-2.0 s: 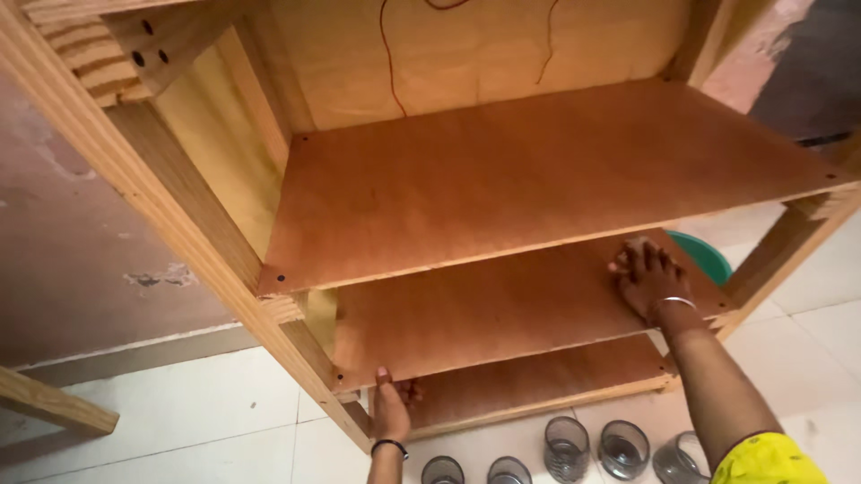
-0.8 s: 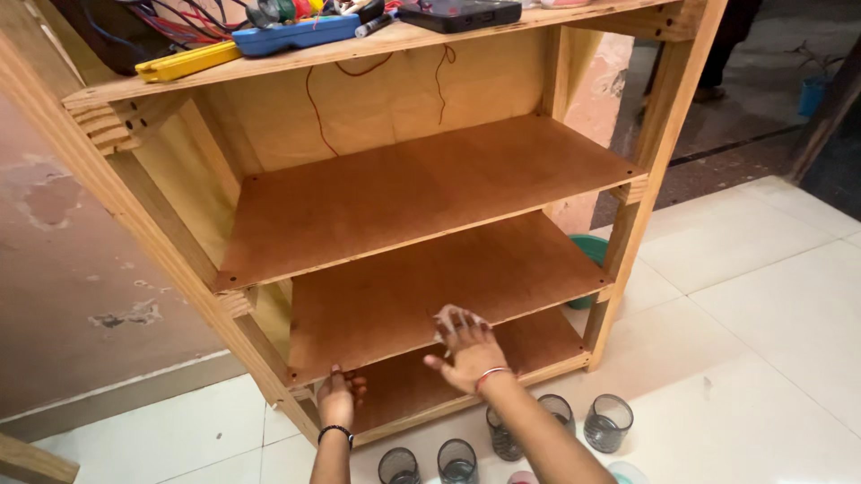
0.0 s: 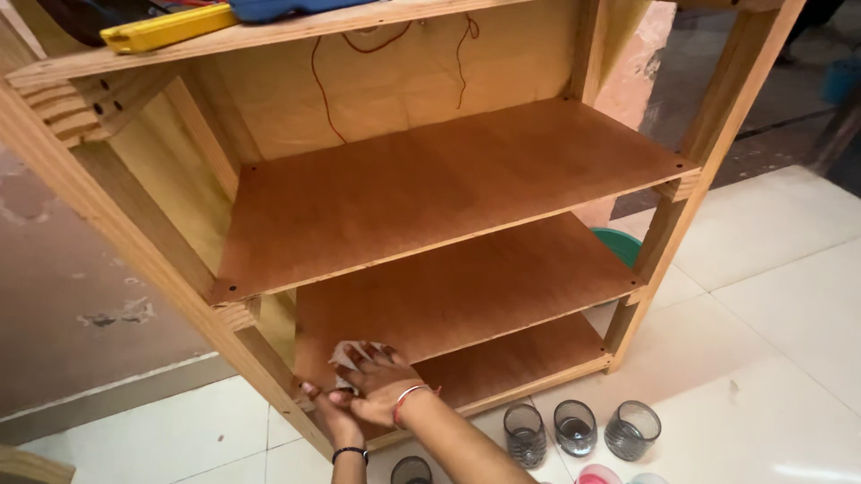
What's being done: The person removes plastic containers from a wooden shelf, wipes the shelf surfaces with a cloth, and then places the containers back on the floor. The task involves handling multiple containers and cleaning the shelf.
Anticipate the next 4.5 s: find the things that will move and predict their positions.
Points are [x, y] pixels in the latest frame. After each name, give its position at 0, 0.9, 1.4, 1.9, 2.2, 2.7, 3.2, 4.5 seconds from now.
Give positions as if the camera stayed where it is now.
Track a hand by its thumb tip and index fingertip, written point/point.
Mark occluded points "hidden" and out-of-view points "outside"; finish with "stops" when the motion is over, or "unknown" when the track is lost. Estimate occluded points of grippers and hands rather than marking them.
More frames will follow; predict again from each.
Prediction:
white wiping cloth: [348, 358] [353, 310] [429, 286] [496, 266] [533, 255] [366, 301] [360, 344] [484, 424]
left hand: [306, 386]/[333, 378] [335, 379]/[343, 367] [334, 394]/[346, 380] [332, 393]/[335, 374] [333, 387]/[345, 373] [334, 374]/[358, 378] [320, 378]/[354, 378] [479, 463]/[455, 405]
right hand: [333, 398]/[337, 363] [347, 325]/[347, 298] [449, 254]/[454, 233] [536, 233]/[545, 214] [521, 260]/[533, 236] [353, 346]/[361, 326] [358, 402]/[352, 345] [513, 431]/[498, 416]

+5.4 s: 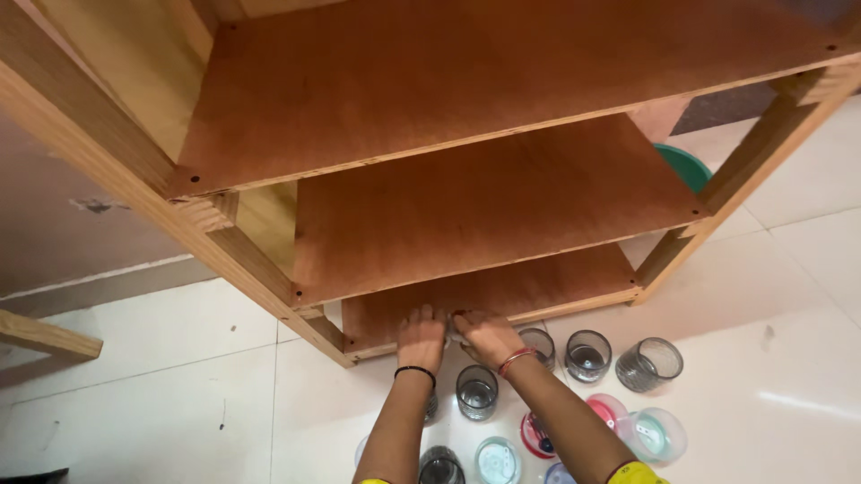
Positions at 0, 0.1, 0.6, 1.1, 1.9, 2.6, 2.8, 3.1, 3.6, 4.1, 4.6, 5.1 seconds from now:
white wiping cloth: [453, 327] [449, 321] [459, 305] [372, 325] [492, 303] [586, 285] [584, 286] [553, 291] [497, 299] [436, 309] [580, 286] [600, 291]
left hand: [439, 330]/[438, 316] [435, 329]/[433, 317] [427, 349]/[395, 338] [376, 376]/[370, 355] [384, 375]/[361, 356] [382, 375]/[374, 360] [378, 377]/[374, 366] [377, 375]/[374, 362] [374, 375]/[374, 364] [376, 378]/[375, 349] [385, 376]/[387, 356] [382, 374]/[385, 358]
right hand: [464, 341]/[458, 324] [464, 331]/[459, 321] [462, 333]/[456, 320] [368, 349]/[364, 330] [492, 259]/[499, 239] [576, 280]/[601, 255] [573, 282]/[600, 259] [546, 279]/[571, 254] [391, 323]/[395, 293] [424, 328]/[429, 310] [568, 292]/[578, 272] [583, 311]/[580, 295]

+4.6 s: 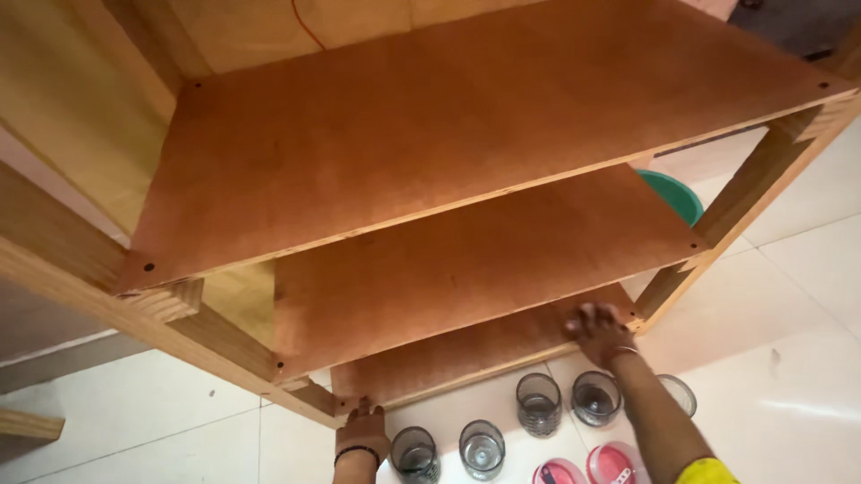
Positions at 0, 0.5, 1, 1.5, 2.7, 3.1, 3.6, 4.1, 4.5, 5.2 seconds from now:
white wiping cloth: [581, 320] [603, 324] [607, 327] [627, 320] [470, 344] [386, 370] [450, 354] [582, 319] [582, 322] [468, 357]
left hand: [377, 432]/[378, 407] [374, 430]/[377, 410] [375, 431]/[375, 411] [378, 431]/[375, 412] [372, 433]/[369, 398] [372, 431]/[363, 394] [379, 433]/[368, 391] [375, 438]/[371, 393] [375, 434]/[374, 399] [389, 431]/[385, 397]
right hand: [569, 327]/[578, 304] [587, 346]/[581, 328] [586, 340]/[601, 314] [609, 331]/[630, 309] [482, 366]/[463, 345] [391, 405]/[381, 378] [445, 332]/[442, 311] [587, 312]/[582, 296] [586, 333]/[580, 320] [479, 360]/[474, 350]

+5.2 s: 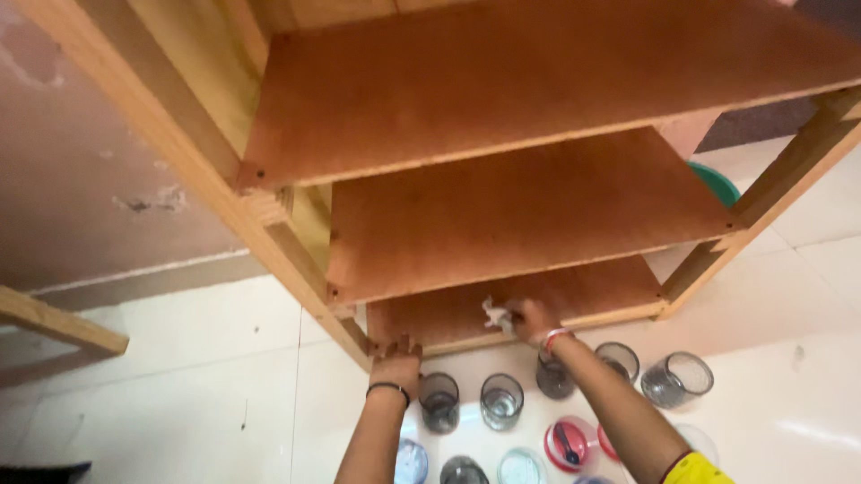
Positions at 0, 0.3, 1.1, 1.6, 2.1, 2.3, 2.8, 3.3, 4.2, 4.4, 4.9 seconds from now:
white wiping cloth: [498, 316] [510, 326] outside outside outside stops
smoky grey textured plastic jar: [439, 402] [439, 402] [439, 402] [439, 402] [441, 400] [439, 399] [439, 397] [441, 363] [436, 347] [439, 346] [446, 344]
left hand: [420, 374]/[418, 345] [421, 375]/[419, 350] [435, 431]/[440, 415] [429, 419]/[432, 406] [417, 400]/[414, 383] [416, 401]/[412, 385] [412, 410]/[407, 387] [448, 406]/[420, 338] [453, 384]/[417, 342] [454, 384]/[424, 336] [456, 381]/[428, 329]
right hand: [507, 323]/[503, 314] [520, 327]/[505, 312] outside outside [462, 438]/[459, 406] [456, 432]/[452, 398] [452, 411]/[457, 401] [465, 392]/[465, 371] [459, 420]/[445, 402] [456, 423]/[441, 412] [450, 447]/[428, 411]

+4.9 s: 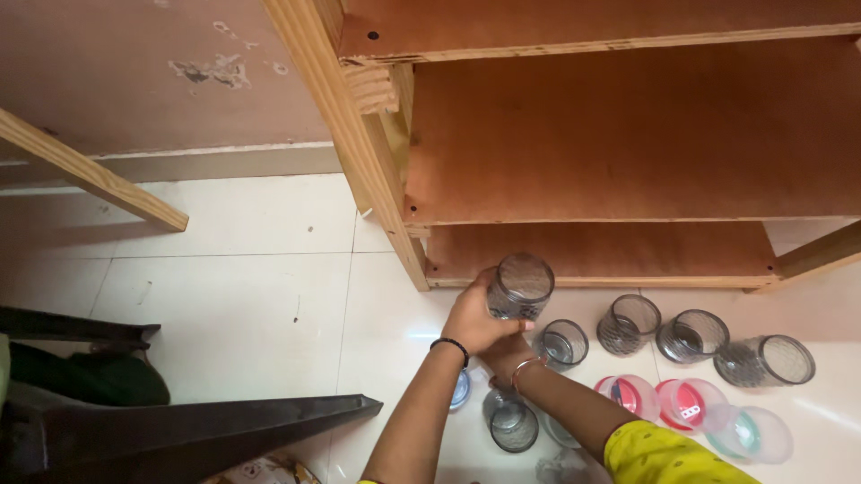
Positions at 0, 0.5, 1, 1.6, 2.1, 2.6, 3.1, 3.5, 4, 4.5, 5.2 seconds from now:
smoky grey textured plastic jar: [521, 286] [515, 287] [524, 276] [557, 298] [553, 310] [561, 322] [565, 325] [560, 318] [563, 319] stops
dark grey jar lid: [495, 350] [499, 347] [502, 343] [631, 310] [627, 307] [595, 319] [595, 316] stops
left hand: [529, 327]/[503, 267] [526, 326]/[500, 269] [535, 319]/[508, 263] [567, 340]/[529, 272] [560, 356]/[523, 282] [559, 366]/[544, 292] [562, 367]/[546, 290] [560, 361]/[541, 284] [561, 362]/[544, 285] [561, 360]/[552, 285] [562, 361]/[558, 287]
right hand: [498, 384]/[479, 346] [488, 377]/[476, 357] [501, 365]/[496, 335] [614, 326]/[620, 297] [612, 345]/[606, 274] [597, 357]/[576, 283] [589, 323]/[591, 292] [592, 346]/[587, 281] [598, 352]/[585, 275] [598, 343]/[590, 273] [597, 314]/[594, 285]

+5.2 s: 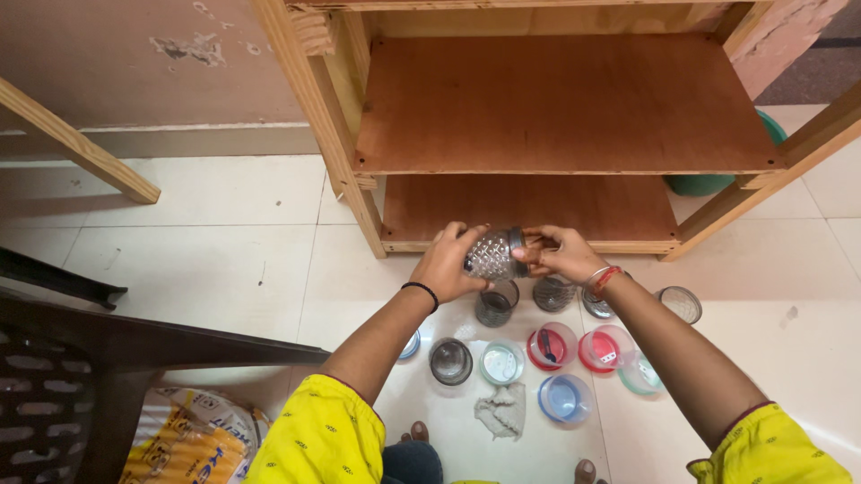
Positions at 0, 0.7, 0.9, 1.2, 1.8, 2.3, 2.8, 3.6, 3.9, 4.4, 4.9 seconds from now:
smoky grey textured plastic jar: [492, 255] [493, 256] [493, 256] [497, 260] [494, 248] [505, 244] [506, 246] [513, 240] [522, 248] [525, 243] [522, 241]
dark grey jar lid: [518, 251] [518, 250] [518, 252] [522, 259] [525, 245] [537, 235] [538, 238] [548, 233] [554, 241] stops
left hand: [488, 290]/[486, 227] [492, 293]/[479, 231] [492, 292]/[481, 229] [490, 294]/[489, 232] [503, 282]/[484, 219] [516, 278]/[496, 218] [524, 274]/[483, 207] [514, 249]/[485, 224] [523, 284]/[499, 217] [521, 274]/[503, 216] [522, 270]/[496, 210]
right hand: [519, 252]/[522, 236] [524, 277]/[515, 223] [520, 262]/[519, 233] [524, 241]/[531, 257] [522, 235]/[517, 212] [539, 234]/[527, 209] [538, 220]/[527, 219] [553, 207]/[530, 214] [553, 208]/[531, 226] [560, 204]/[536, 220] [560, 204]/[533, 217]

